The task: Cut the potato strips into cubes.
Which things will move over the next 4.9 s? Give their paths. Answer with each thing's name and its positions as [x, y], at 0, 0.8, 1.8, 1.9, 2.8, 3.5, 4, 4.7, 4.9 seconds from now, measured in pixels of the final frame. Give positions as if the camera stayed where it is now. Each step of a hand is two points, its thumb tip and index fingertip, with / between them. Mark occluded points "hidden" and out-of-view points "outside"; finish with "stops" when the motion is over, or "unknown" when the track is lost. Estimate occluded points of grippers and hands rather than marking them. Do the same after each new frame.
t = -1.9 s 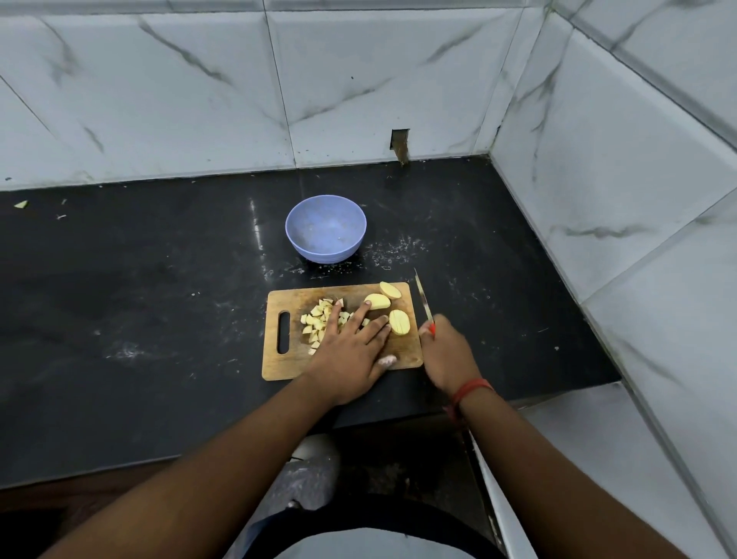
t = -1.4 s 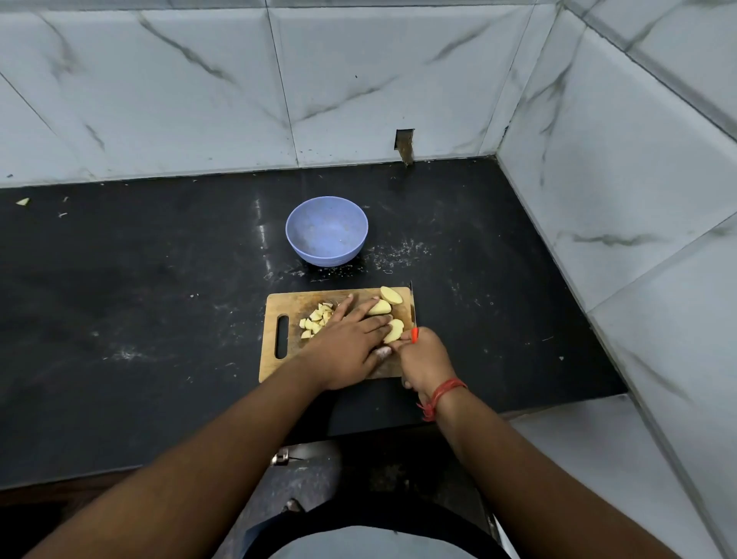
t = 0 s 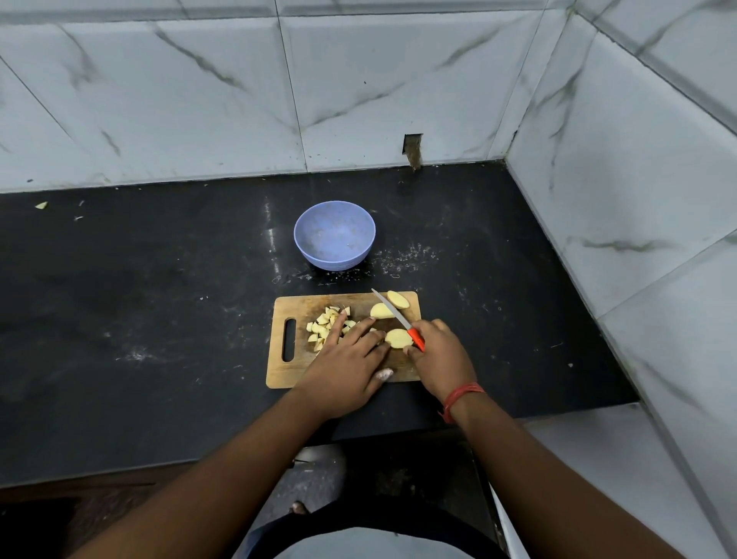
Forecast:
knife with orange handle: [401, 318] [424, 331] [417, 373] [420, 376] [407, 360] [403, 362] [399, 355] [457, 342] [457, 339]
left hand: [389, 369]/[384, 343] [390, 373]/[392, 343] [394, 378]/[394, 341] [395, 378]/[394, 340] [390, 377]/[391, 342] [386, 379]/[386, 345] [386, 377]/[386, 344] [421, 384]/[422, 347] [403, 379]/[398, 352]
right hand: [406, 345]/[410, 324] [423, 352]/[425, 360] [427, 426]/[436, 405] [428, 430]/[430, 415] [404, 394]/[418, 405] [414, 421]/[419, 380] [401, 401]/[405, 391] [448, 373]/[453, 385] [449, 370]/[453, 379]

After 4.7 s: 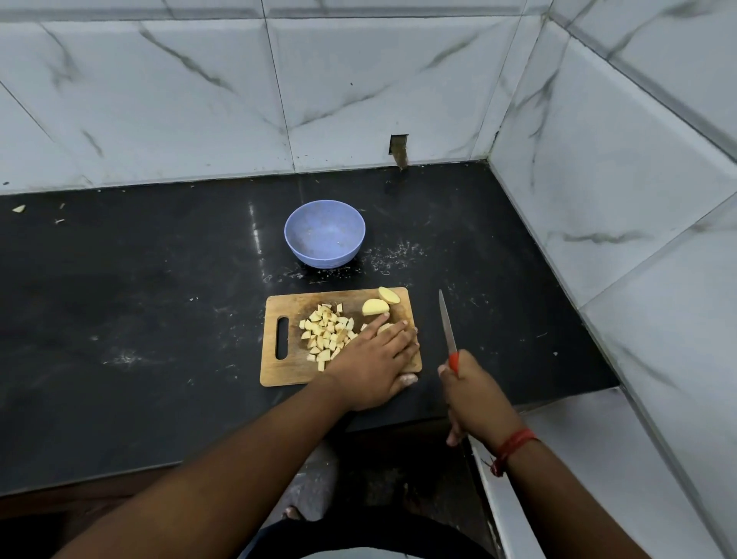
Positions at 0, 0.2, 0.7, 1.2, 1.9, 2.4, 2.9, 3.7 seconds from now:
knife with orange handle: [448, 333] [448, 330] [411, 273] [379, 273] [418, 299] [425, 292] [416, 292] [409, 341]
round potato slice: [389, 295] [389, 295] [389, 295] [388, 294] [403, 326] [412, 313] [401, 304] [401, 304]
left hand: [414, 376]/[413, 340] [397, 372]/[390, 346] [383, 378]/[391, 341] [398, 370]/[395, 333] [396, 349]/[391, 317] [397, 355]/[394, 321] [402, 364]/[396, 330] [393, 361]/[391, 327]
right hand: [441, 363]/[445, 374] [441, 360]/[445, 369] [417, 299]/[412, 302] [395, 298]/[386, 286] [408, 326]/[414, 323] [421, 315]/[423, 314] [417, 315]/[416, 319] [417, 369]/[419, 373]

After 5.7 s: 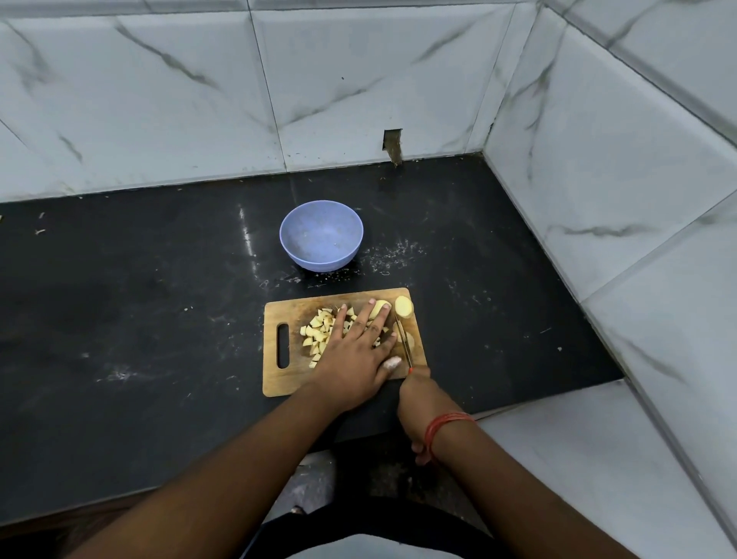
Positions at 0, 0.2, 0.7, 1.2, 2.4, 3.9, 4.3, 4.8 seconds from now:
knife with orange handle: [407, 349] [406, 349] [417, 380] [431, 330] [408, 302] [420, 304] [425, 358] [419, 372]
left hand: [397, 357]/[392, 333] [397, 355]/[393, 332] [401, 355]/[394, 330] [402, 355]/[393, 326] [396, 349]/[389, 328] [395, 367]/[391, 344] [402, 382]/[391, 346] [401, 384]/[395, 346]
right hand: [411, 399]/[413, 396] [406, 374]/[410, 406] [431, 426]/[432, 418] [430, 358]/[432, 363] [416, 323]/[417, 330] [424, 330]/[419, 331] [427, 392]/[432, 394] [424, 405]/[426, 406]

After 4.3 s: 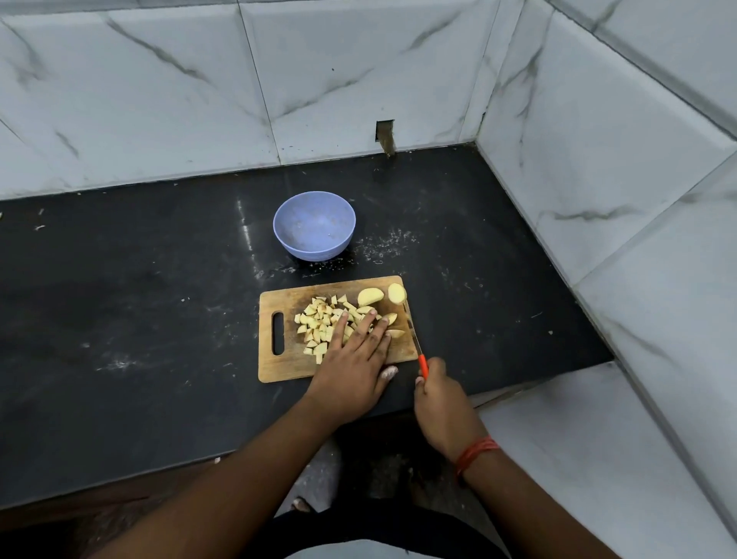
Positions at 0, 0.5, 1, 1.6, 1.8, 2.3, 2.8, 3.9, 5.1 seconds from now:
knife with orange handle: [416, 341] [410, 356] [407, 355] [408, 357] [411, 369] [405, 362] [404, 359] [438, 330] [418, 322]
right hand: [418, 374]/[423, 376] [415, 387]/[417, 388] [415, 404]/[420, 388] [415, 402]/[420, 382] [426, 416]/[427, 403] [415, 409]/[415, 399] [420, 408]/[418, 391] [440, 365]/[442, 373] [427, 353]/[428, 360]

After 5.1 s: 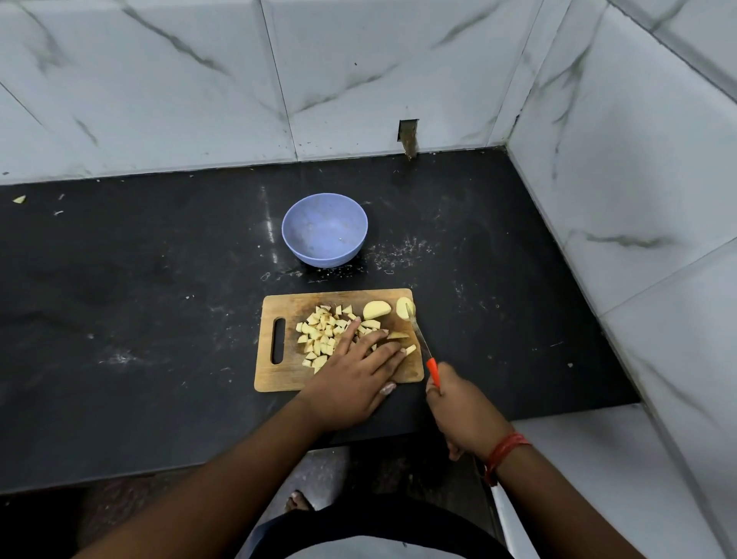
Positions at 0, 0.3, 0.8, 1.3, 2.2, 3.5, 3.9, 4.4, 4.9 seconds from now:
knife with orange handle: [424, 345] [427, 354] [427, 380] [423, 383] [415, 379] [494, 308] [465, 307] [437, 311] [413, 353]
left hand: [392, 384]/[399, 349] [391, 391]/[398, 354] [391, 388]/[399, 354] [390, 386]/[400, 353] [389, 387]/[397, 355] [421, 363]/[423, 354] [389, 356]/[398, 336] [390, 365]/[394, 334] [389, 367]/[387, 335]
right hand: [431, 380]/[432, 387] [433, 388]/[435, 395] [441, 427]/[439, 420] [439, 432]/[438, 415] [431, 430]/[427, 414] [483, 349]/[479, 358] [459, 345]/[456, 356] [435, 344]/[432, 356] [421, 394]/[422, 390]

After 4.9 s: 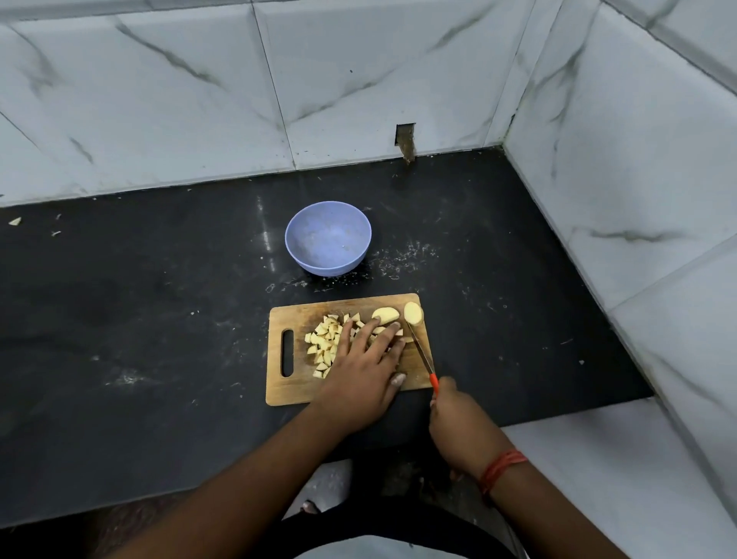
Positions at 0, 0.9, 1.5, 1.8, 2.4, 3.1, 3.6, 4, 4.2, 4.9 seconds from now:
knife with orange handle: [424, 358] [420, 365] [417, 369] [430, 388] [464, 323] [387, 279] [421, 276] [433, 278] [458, 278] [428, 283]
round potato slice: [412, 312] [412, 312] [412, 312] [412, 312] [412, 312] hidden hidden hidden [430, 320] [410, 326]
left hand: [401, 374]/[397, 342] [398, 371]/[394, 342] [401, 367]/[395, 340] [403, 370]/[394, 340] [397, 340]/[390, 325] [374, 321]/[361, 316] [370, 322]/[361, 318] [416, 350]/[415, 325] [419, 371]/[422, 335] [405, 369]/[403, 333]
right hand: [434, 400]/[436, 396] [429, 409]/[428, 406] [423, 419]/[427, 400] [438, 426]/[436, 436] [459, 361]/[455, 371] [403, 313]/[390, 303] [426, 307]/[418, 300] [417, 309]/[412, 307] [444, 312]/[442, 303] [428, 315]/[420, 311]

